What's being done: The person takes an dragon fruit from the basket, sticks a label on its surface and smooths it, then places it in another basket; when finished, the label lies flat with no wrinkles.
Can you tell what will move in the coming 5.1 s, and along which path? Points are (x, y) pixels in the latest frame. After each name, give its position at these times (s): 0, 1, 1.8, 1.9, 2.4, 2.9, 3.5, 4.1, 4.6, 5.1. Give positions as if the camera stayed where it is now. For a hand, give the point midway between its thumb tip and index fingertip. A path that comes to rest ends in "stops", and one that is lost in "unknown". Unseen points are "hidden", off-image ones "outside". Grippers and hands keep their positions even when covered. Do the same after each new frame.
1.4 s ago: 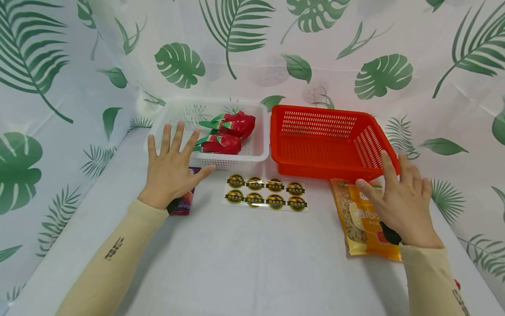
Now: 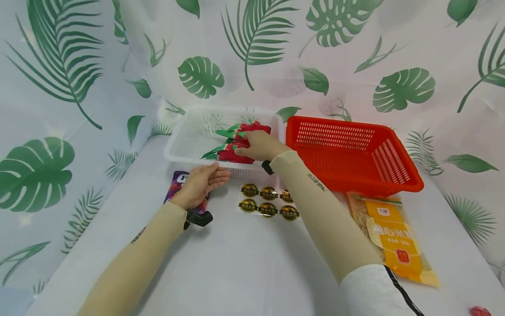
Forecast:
red dragon fruit: (234, 154) (231, 156) (235, 153) (236, 151) (247, 145) (269, 172) (277, 223) (293, 247) (287, 244) (288, 245)
right hand: (247, 146) (235, 154) (240, 147) (242, 145) (254, 138) (277, 167) (287, 219) (301, 240) (294, 233) (293, 230)

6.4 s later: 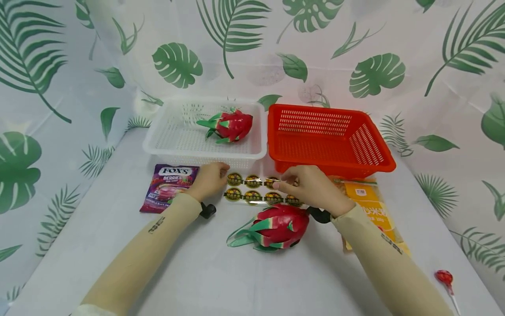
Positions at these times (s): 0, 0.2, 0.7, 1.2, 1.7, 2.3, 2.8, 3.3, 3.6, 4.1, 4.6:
round gold label: (234, 179) (234, 179) (234, 179) (236, 181) (238, 183) (245, 175) (266, 182) (280, 194) (286, 200) (288, 205) (287, 207)
left hand: (236, 172) (235, 174) (235, 177) (238, 178) (239, 175) (239, 172) (238, 171) (277, 188) (284, 202) (284, 208) (283, 211)
right hand: (285, 185) (285, 182) (255, 176) (250, 177) (249, 180) (259, 174) (281, 178) (292, 187) (297, 192) (305, 207) (305, 210)

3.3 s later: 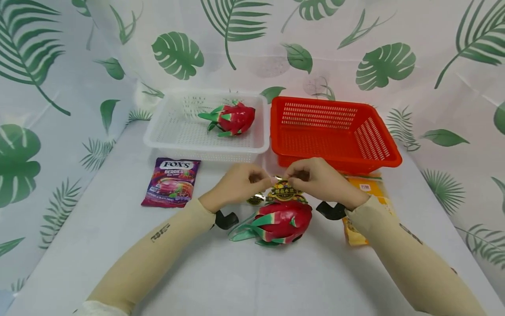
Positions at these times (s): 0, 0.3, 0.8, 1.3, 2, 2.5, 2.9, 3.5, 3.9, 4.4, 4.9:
round gold label: (283, 190) (289, 196) (291, 202) (290, 203) (291, 203) (291, 206) (293, 209) stops
left hand: (280, 184) (287, 199) (287, 204) (286, 207) (290, 214) (287, 209) (287, 207) (285, 205) (288, 207) (285, 214) (286, 217)
right hand: (295, 182) (300, 188) (308, 203) (308, 206) (310, 210) (307, 205) (308, 206) (314, 207) (316, 213) (316, 216) (317, 217)

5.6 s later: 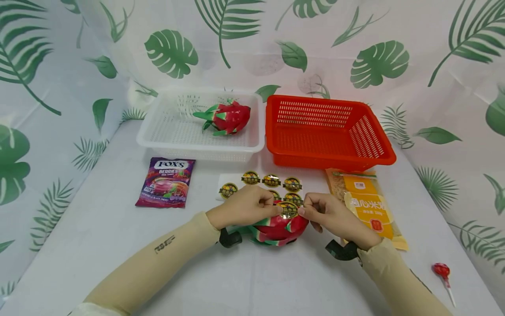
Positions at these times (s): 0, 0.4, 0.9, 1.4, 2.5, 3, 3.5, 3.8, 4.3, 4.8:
red dragon fruit: (279, 226) (279, 226) (279, 225) (279, 226) (291, 200) (316, 136) (328, 123) (327, 124) (318, 127) (321, 128)
round gold label: (288, 210) (287, 210) (287, 210) (287, 213) (299, 192) (323, 126) (335, 116) (334, 117) (325, 120) (325, 119)
left hand: (279, 213) (278, 209) (289, 216) (287, 218) (299, 196) (321, 132) (335, 119) (336, 121) (326, 123) (327, 120)
right hand: (313, 214) (313, 215) (315, 212) (330, 167) (344, 156) (344, 158) (347, 159) (347, 160) (349, 161) (350, 164)

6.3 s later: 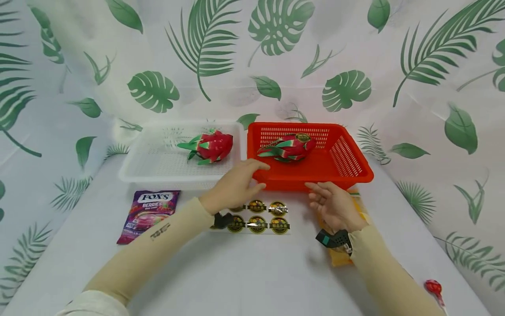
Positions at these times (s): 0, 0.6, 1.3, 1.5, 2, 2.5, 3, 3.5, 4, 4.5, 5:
left hand: (275, 176) (228, 192) (221, 192) (219, 191) (221, 191) (214, 182) (212, 182) (208, 182) (200, 181) (197, 181) (199, 177)
right hand: (326, 182) (321, 182) (296, 198) (291, 196) (291, 194) (309, 178) (300, 181) (259, 154) (233, 132) (222, 131) (221, 141)

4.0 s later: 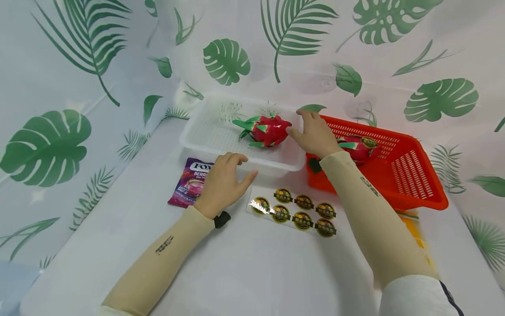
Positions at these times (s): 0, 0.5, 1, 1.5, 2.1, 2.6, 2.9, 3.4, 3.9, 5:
red dragon fruit: (269, 131) (269, 131) (265, 133) (266, 133) (279, 125) (309, 135) (321, 155) (330, 193) (323, 230) (323, 261)
right hand: (301, 122) (285, 118) (279, 128) (279, 129) (291, 120) (325, 131) (337, 151) (343, 191) (337, 227) (330, 258)

